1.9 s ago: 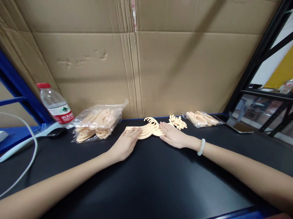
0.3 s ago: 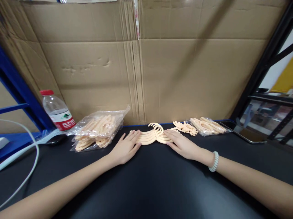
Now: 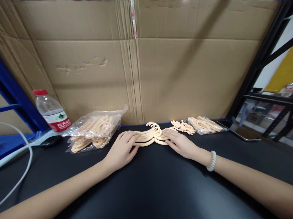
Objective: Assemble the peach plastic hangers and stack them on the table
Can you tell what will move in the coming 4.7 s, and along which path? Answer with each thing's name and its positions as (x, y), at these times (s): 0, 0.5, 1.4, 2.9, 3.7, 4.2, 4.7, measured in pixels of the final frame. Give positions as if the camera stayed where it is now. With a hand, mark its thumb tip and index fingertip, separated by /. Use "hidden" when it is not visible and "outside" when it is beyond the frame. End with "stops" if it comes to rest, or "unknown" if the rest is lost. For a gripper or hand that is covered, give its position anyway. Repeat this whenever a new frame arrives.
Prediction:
peach plastic hanger: (154, 140) (152, 142) (153, 141) (150, 133) (144, 131) (146, 133) (146, 133)
small peach hook attachment: hidden hidden (185, 126) (189, 123) (180, 130) stops
left hand: (137, 145)/(141, 137) (132, 150)/(135, 146) (131, 149)/(136, 146) (132, 146)/(126, 148) (129, 144)/(124, 145) stops
right hand: (166, 141)/(160, 134) (178, 135)/(173, 134) (184, 131)/(178, 129) (183, 127)/(183, 129) (178, 133)/(176, 137) (178, 134)/(179, 137) (176, 134)/(180, 138)

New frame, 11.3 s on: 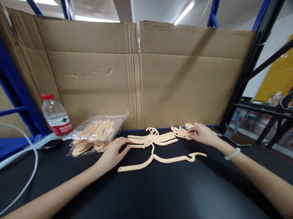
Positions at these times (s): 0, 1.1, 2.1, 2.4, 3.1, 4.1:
peach plastic hanger: (152, 141) (152, 133) (149, 128) (149, 128) (152, 136) (152, 134)
small peach hook attachment: (189, 132) (192, 122) (179, 127) (183, 124) (182, 137) (185, 135)
left hand: (131, 145)/(134, 143) (131, 142)/(127, 144) (131, 144)/(124, 144) (131, 144)/(124, 145) (131, 146)/(124, 146) (133, 147)/(126, 148)
right hand: (190, 135)/(189, 136) (197, 124)/(189, 123) (186, 127)/(182, 127) (181, 134)/(182, 130) (179, 139)/(182, 142) (179, 137)/(182, 138)

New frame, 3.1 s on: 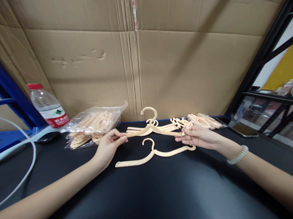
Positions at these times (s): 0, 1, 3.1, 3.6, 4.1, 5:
peach plastic hanger: (152, 127) (152, 126) (155, 150) stops
small peach hook attachment: (185, 128) (188, 127) (195, 148) stops
right hand: (182, 130)/(184, 133) (182, 128)/(185, 129) (188, 127)/(191, 130) (188, 127)/(190, 130) (189, 124)/(187, 124) (183, 124)/(182, 125)

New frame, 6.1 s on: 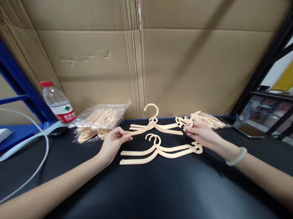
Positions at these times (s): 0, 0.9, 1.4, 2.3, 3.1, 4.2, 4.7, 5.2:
peach plastic hanger: (157, 151) (157, 151) (157, 151) (157, 151) (160, 160) (155, 147) stops
peach plastic hanger: (157, 146) (157, 146) (157, 146) (157, 146) (159, 154) (155, 144) stops
peach plastic hanger: (153, 125) (153, 126) (154, 128) (151, 126) (156, 148) (154, 141) stops
small peach hook attachment: (199, 149) (199, 149) (199, 149) (199, 149) (202, 155) (194, 146) stops
small peach hook attachment: (193, 119) (190, 127) (189, 128) (197, 120) (196, 145) (191, 138) stops
left hand: (133, 135)/(126, 137) (134, 137)/(125, 138) (134, 138)/(125, 139) (132, 140)/(133, 140) (132, 172)/(132, 178) unknown
right hand: (184, 128)/(187, 127) (185, 131)/(188, 132) (184, 136)/(188, 135) (192, 119)/(189, 121) (201, 151)/(202, 152) (190, 130)/(193, 134) (189, 129)/(192, 133) (193, 121)/(192, 123)

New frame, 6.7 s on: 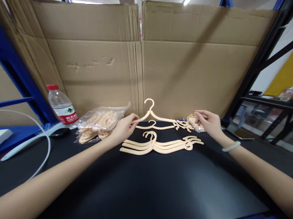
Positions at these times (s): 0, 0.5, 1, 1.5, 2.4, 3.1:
peach plastic hanger: (150, 112) (151, 128) (150, 129) (152, 137) (152, 137) (150, 130)
small peach hook attachment: (196, 117) (187, 114) (188, 124) (186, 129) (186, 127) (189, 129)
left hand: (137, 122)/(139, 122) (136, 144)/(141, 138) (135, 143)/(141, 139) (137, 145)/(142, 142) (136, 144)/(141, 142) (135, 143)/(134, 142)
right hand: (195, 113)/(192, 113) (183, 123)/(184, 124) (182, 131)/(184, 131) (183, 137)/(184, 137) (180, 137)/(183, 135) (190, 129)/(191, 128)

